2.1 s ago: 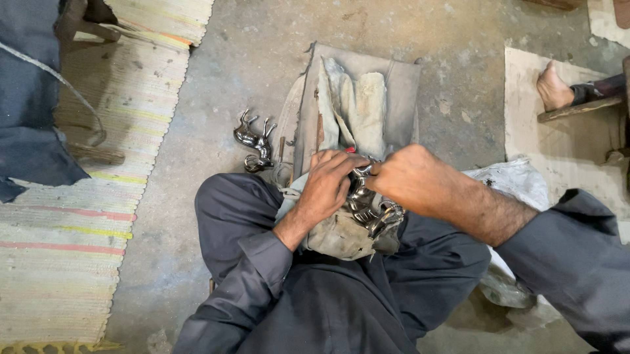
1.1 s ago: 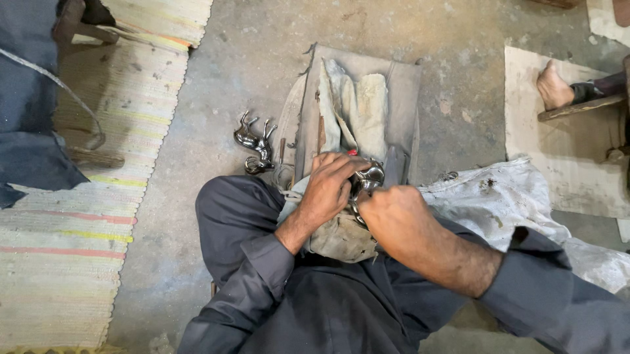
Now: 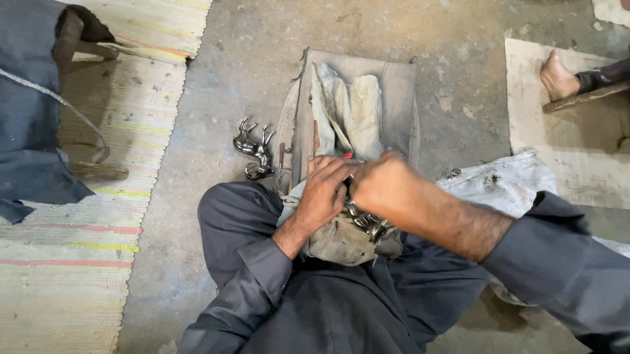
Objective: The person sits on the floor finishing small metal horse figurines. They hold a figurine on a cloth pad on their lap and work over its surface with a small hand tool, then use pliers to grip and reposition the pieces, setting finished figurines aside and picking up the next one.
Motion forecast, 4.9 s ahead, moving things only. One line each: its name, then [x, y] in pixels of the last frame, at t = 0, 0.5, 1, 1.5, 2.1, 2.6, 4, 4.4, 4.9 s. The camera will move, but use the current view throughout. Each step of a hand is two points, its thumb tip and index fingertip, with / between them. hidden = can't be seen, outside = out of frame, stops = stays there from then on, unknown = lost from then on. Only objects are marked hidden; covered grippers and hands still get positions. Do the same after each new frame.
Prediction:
large shiny metal animal figurine: [360, 211] [363, 199] [360, 197] [366, 197] [385, 179] [385, 180] [355, 186] [355, 186] [355, 193]
polished steel hand tool: hidden [413, 167] [398, 152] [398, 168] stops
small red tool: [348, 155] [346, 157] [343, 156] [291, 161] hidden hidden hidden hidden hidden
thin file with wooden handle: hidden hidden hidden hidden hidden hidden [374, 225] [366, 202] [379, 234]
left hand: [340, 187]/[359, 167] [335, 187]/[360, 168] [335, 186]/[359, 165] [287, 176]/[292, 155] [220, 319]/[209, 317] [233, 349]/[214, 345] [356, 229]/[366, 219] [344, 223]/[342, 217] [363, 269]/[360, 260]
right hand: [385, 199]/[374, 190] [402, 179]/[406, 164] [385, 162]/[390, 145] [408, 177]/[404, 168] [410, 200]/[403, 192] [409, 202]/[402, 194] [389, 239]/[384, 237] [387, 178]/[383, 172] [382, 204]/[385, 206]

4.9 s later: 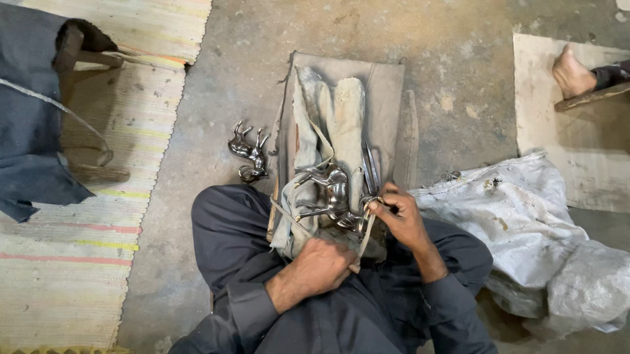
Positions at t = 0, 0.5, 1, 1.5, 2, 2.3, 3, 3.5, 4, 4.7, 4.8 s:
thin file with wooden handle: [366, 236] [367, 237] [269, 208] [297, 178] [300, 189] [280, 177] hidden hidden hidden hidden hidden
left hand: [349, 271]/[347, 262] [350, 274]/[349, 267] [277, 212]/[270, 207] [304, 184]/[294, 179] [294, 197]/[299, 173] [272, 170]/[271, 161] [299, 171]/[307, 160] [302, 138]/[302, 126] [297, 169]/[290, 155] [278, 141]/[268, 134] [278, 149]/[270, 134]
right hand: [370, 206]/[374, 208] [372, 200]/[370, 213] [372, 207]/[372, 215] [372, 207]/[374, 213] [373, 209]/[379, 214] [376, 215]/[376, 209] [378, 212]/[376, 207] [381, 212]/[380, 206] stops

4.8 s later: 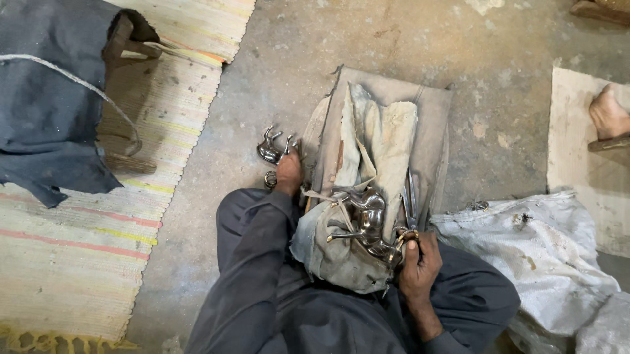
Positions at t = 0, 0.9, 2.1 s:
large shiny metal animal figurine: [371, 222] [364, 218] [357, 215]
left hand: [305, 158]/[298, 141] [318, 188]/[324, 182] [290, 165]/[294, 152]
right hand: [412, 241]/[406, 236] [407, 238]/[404, 233] [452, 247]/[462, 238]

